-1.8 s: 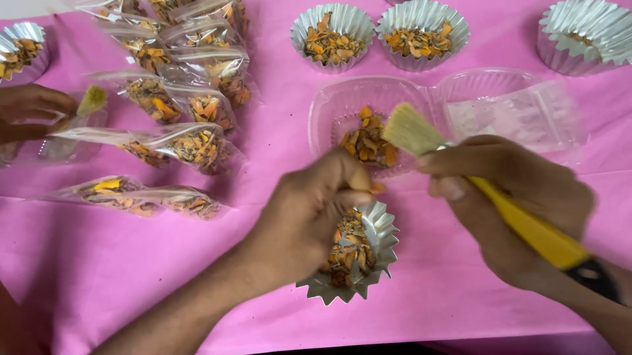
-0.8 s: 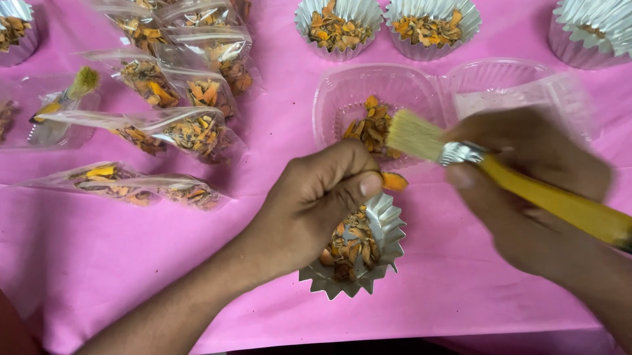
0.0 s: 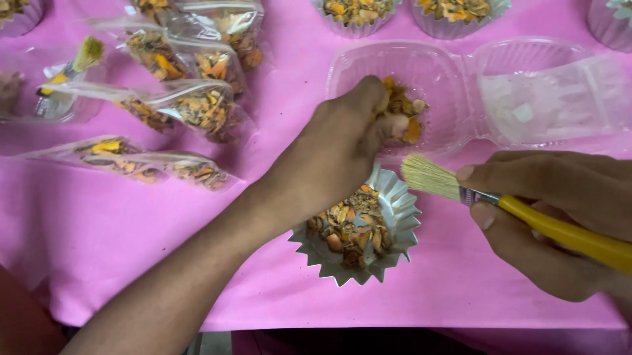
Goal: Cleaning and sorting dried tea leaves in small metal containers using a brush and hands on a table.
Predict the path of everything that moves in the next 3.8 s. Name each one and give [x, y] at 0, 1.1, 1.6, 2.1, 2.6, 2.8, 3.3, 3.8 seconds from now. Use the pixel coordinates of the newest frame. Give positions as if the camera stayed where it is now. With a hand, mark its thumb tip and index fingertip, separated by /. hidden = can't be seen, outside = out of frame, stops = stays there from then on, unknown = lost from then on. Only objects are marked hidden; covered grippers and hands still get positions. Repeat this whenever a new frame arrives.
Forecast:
yellow-handled paintbrush: [538, 221] [539, 230] [537, 181] [531, 185] [622, 173] [565, 209] [536, 233] [558, 219]
orange dried leaf piece: hidden [391, 181] [434, 187] [439, 183] [417, 171] [408, 163] hidden hidden
left hand: [393, 119]/[370, 129] [387, 178]/[382, 190] [387, 218]/[382, 220] [411, 186]/[406, 180] [408, 175]/[390, 195] [399, 167]/[388, 186] [401, 170]/[383, 190] [379, 116]/[368, 135]
right hand: [485, 197]/[464, 168] [487, 213]/[468, 183] [482, 169]/[462, 145] [450, 192]/[462, 163] [559, 139]/[508, 172] [525, 206]/[484, 172] [489, 197]/[462, 179] [488, 183]/[471, 170]

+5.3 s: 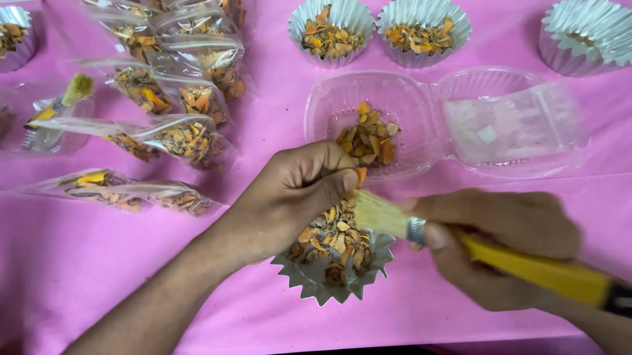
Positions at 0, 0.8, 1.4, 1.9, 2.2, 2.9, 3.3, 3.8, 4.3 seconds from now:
yellow-handled paintbrush: [489, 254] [534, 217] [494, 218] [493, 209] [493, 214] [512, 233] [450, 217] [460, 229] [491, 219]
tan dried leaf piece: hidden hidden hidden hidden hidden [367, 163] [387, 194] [394, 197] [361, 183]
left hand: [358, 176]/[348, 196] [350, 165]/[349, 177] [353, 131]/[355, 142] [292, 247]/[301, 246] [313, 251]/[315, 244] [361, 178]/[360, 192] [377, 200]/[352, 214] [371, 192]/[384, 198] [358, 180]/[347, 202]
right hand: [437, 226]/[420, 205] [474, 194]/[452, 170] [435, 188]/[425, 175] [444, 181]/[433, 166] [443, 184]/[430, 169] [451, 203]/[439, 189] [398, 200]/[389, 171] [407, 200]/[415, 203] [454, 210]/[436, 209]

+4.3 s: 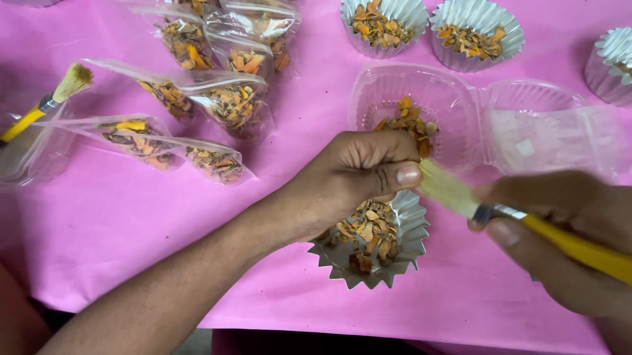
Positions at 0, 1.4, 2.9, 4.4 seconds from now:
yellow-handled paintbrush: [548, 232] [529, 245] [504, 225] [543, 236]
tan dried leaf piece: hidden hidden [428, 229] [413, 154]
left hand: [420, 172]/[401, 193] [345, 239]/[373, 244] [423, 222]/[418, 241] [407, 163]/[405, 180]
right hand: [511, 218]/[484, 215] [481, 204]/[470, 191] [443, 216]/[442, 209] [478, 219]/[473, 209]

